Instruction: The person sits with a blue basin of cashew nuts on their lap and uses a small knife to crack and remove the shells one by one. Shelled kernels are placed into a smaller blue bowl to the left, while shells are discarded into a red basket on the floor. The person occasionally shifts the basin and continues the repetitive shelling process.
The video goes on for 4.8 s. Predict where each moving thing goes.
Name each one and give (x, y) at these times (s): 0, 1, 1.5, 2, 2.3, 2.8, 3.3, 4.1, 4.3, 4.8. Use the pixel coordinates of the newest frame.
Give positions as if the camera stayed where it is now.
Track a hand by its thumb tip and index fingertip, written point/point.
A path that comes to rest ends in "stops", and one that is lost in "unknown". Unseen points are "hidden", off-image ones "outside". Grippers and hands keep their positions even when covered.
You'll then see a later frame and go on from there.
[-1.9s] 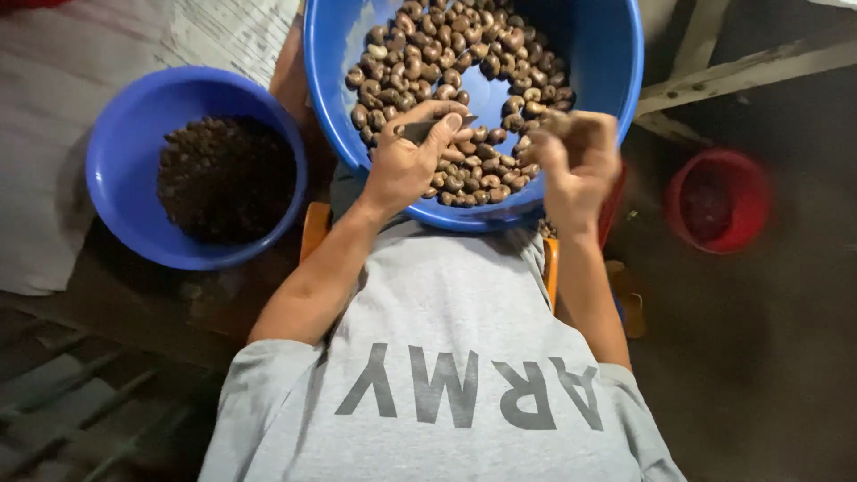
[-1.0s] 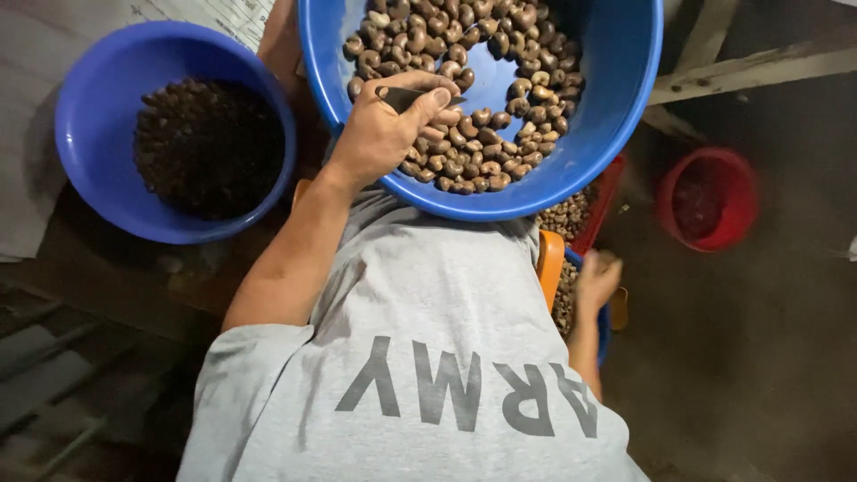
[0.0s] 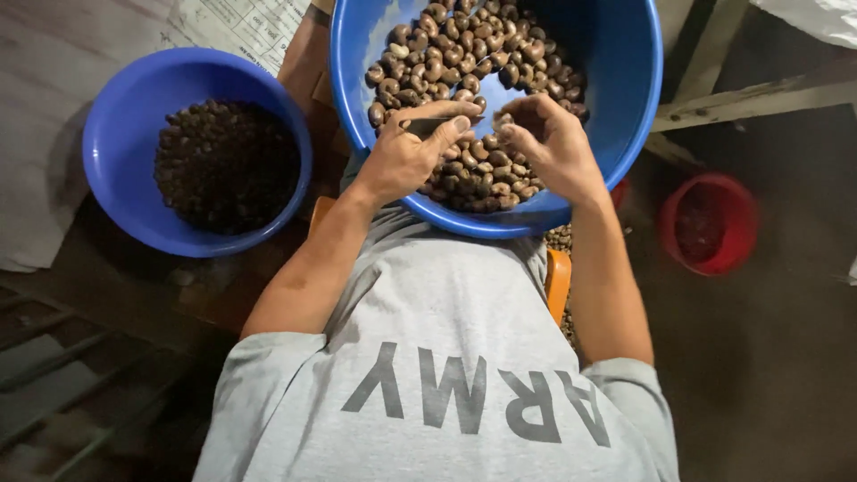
small dark knife: (431, 125) (431, 130) (426, 127) (435, 140) (437, 141) (437, 137) (442, 139) (446, 131) (446, 127) (449, 122)
left hand: (463, 118)/(478, 109) (469, 133)/(487, 123) (463, 120)/(483, 107) (477, 142)/(498, 128) (480, 140)/(498, 127) (473, 130)/(488, 125) (471, 142)/(480, 129) (488, 129)/(497, 120) (489, 122)/(502, 117) (487, 122)/(501, 115)
right hand: (504, 134)/(506, 110) (497, 139)/(508, 119) (505, 137)/(514, 117) (501, 142)/(513, 121) (494, 149)/(507, 123) (603, 150)/(619, 138) (580, 280)/(586, 281) (522, 123)/(521, 119) (516, 125)/(515, 118) (514, 134)/(512, 115)

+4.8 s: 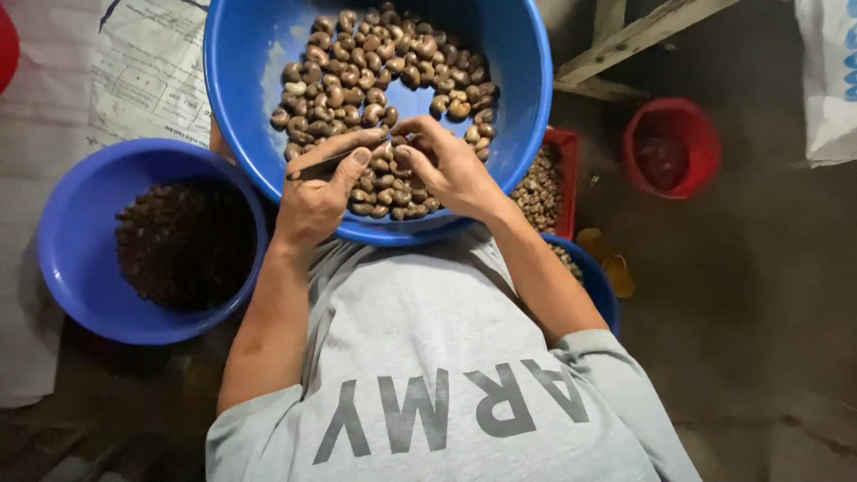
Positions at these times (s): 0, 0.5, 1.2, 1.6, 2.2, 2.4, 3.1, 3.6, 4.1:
large blue plastic basin: (378, 94) (378, 94) (378, 94) (378, 94) (378, 94) (378, 94) (378, 94) (409, 87) (446, 73)
small dark knife: (328, 163) (336, 179) (344, 196) (342, 192) (336, 192) (330, 191) (339, 196) (351, 167) (367, 167)
brown cashew nut: (398, 142) (401, 157) (392, 160) (392, 163) (392, 166) (390, 168) (397, 169) (521, 144) hidden
left hand: (362, 150)/(375, 137) (374, 171)/(389, 157) (379, 188)/(388, 169) (375, 183)/(384, 166) (371, 178)/(380, 160) (369, 177)/(379, 158) (374, 187)/(386, 169) (390, 159)/(402, 141) (392, 160)/(395, 145)
right hand: (401, 147)/(393, 131) (402, 169)/(400, 149) (403, 173)/(402, 157) (400, 176)/(404, 160) (400, 173)/(404, 155) (408, 163)/(410, 151) (403, 175)/(401, 152) (518, 160)/(533, 137) (551, 287)/(555, 291)

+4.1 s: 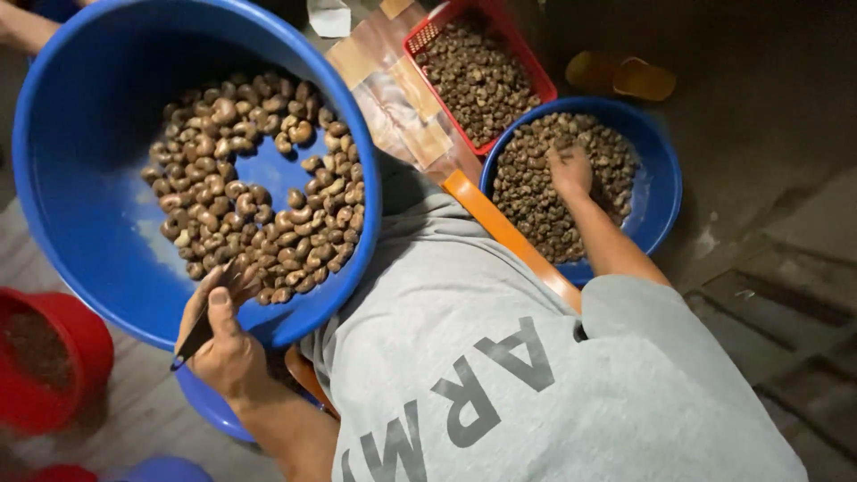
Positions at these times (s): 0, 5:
large blue plastic basin: (198, 167) outside
right hand: (551, 156)/(560, 154) (454, 93)/(440, 16)

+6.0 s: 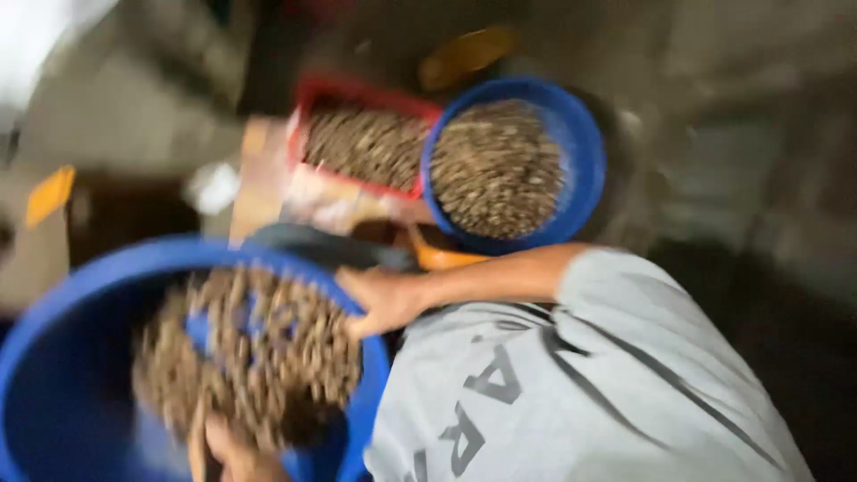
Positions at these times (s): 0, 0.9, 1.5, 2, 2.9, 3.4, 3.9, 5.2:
large blue plastic basin: (194, 375) (234, 351) stops
small dark knife: hidden (200, 397) (153, 365) (139, 370) (151, 352) (168, 343) (186, 334) (155, 379)
left hand: (206, 421)/(201, 409) (193, 368)/(176, 361) (149, 339)/(142, 318) (143, 347)/(134, 326) (136, 344)/(141, 323) unknown
right hand: (355, 330)/(342, 295) (244, 269)/(231, 265) (172, 295)/(163, 286) (171, 308)/(155, 285) (190, 316)/(172, 288) (193, 315)/(182, 295) (195, 301)/(195, 304) (516, 150)/(515, 126)

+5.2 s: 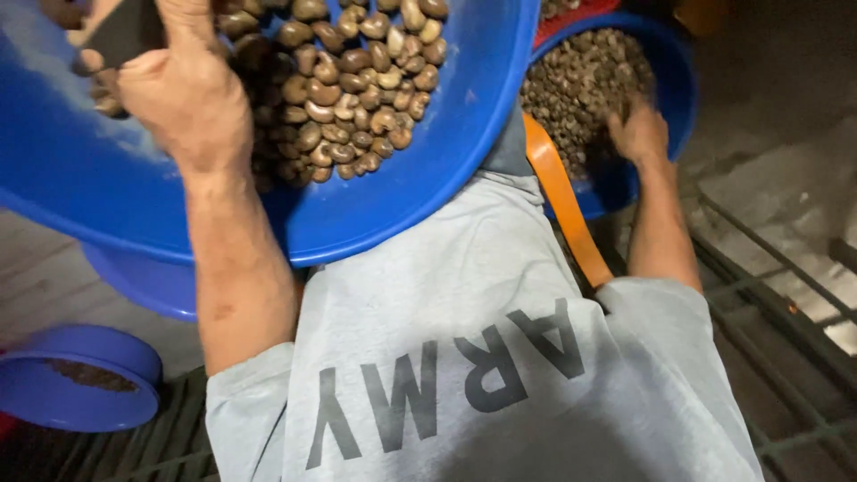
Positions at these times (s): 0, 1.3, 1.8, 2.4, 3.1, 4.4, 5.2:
small dark knife: (123, 32) (135, 85) (133, 97) (119, 83) (153, 86) (164, 64) (152, 81)
left hand: outside/(184, 3) (173, 41)/outside (172, 46)/outside (161, 36)/outside (184, 39)/outside (168, 13)/outside (187, 10)/outside
right hand: (613, 117)/(631, 94) outside (254, 0)/outside (251, 4)/outside outside outside outside

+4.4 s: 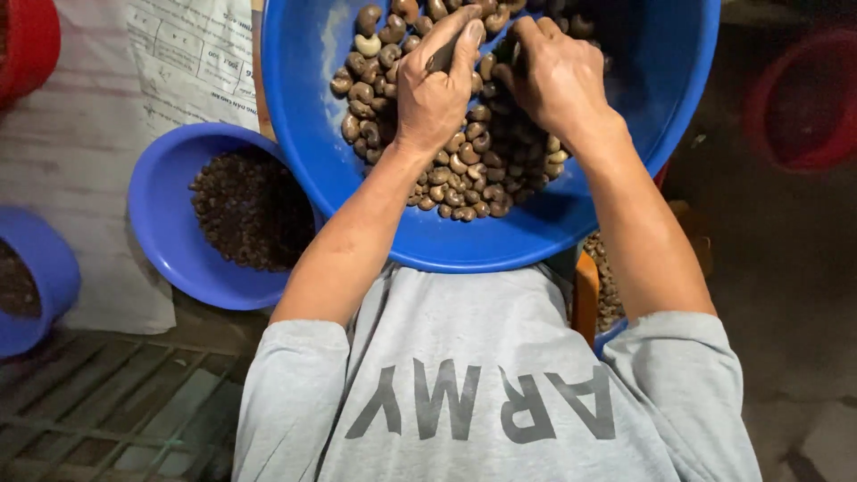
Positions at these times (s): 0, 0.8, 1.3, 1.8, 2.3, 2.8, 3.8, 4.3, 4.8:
small dark knife: (443, 55) (450, 57) (420, 70) (421, 69) (427, 110) (435, 125) (454, 122) (436, 129) (417, 137)
brown cashew nut: hidden (528, 22) (493, 40) (471, 36) (503, 84) (508, 104) hidden hidden hidden
left hand: (478, 34)/(477, 5) (504, 39)/(520, 22) (457, 45)/(481, 24) (432, 46)/(453, 27) (478, 90)/(488, 75) (485, 109)/(499, 91) (488, 113)/(491, 103) (463, 118)/(465, 104) (441, 121)/(444, 102)
right hand: (507, 67)/(523, 34) (527, 48)/(527, 12) (493, 55)/(490, 22) (483, 44)/(471, 14) (507, 103)/(499, 65) (501, 128)/(514, 87) (657, 252)/(670, 248) (567, 24)/(567, 11) (489, 53)/(497, 31)

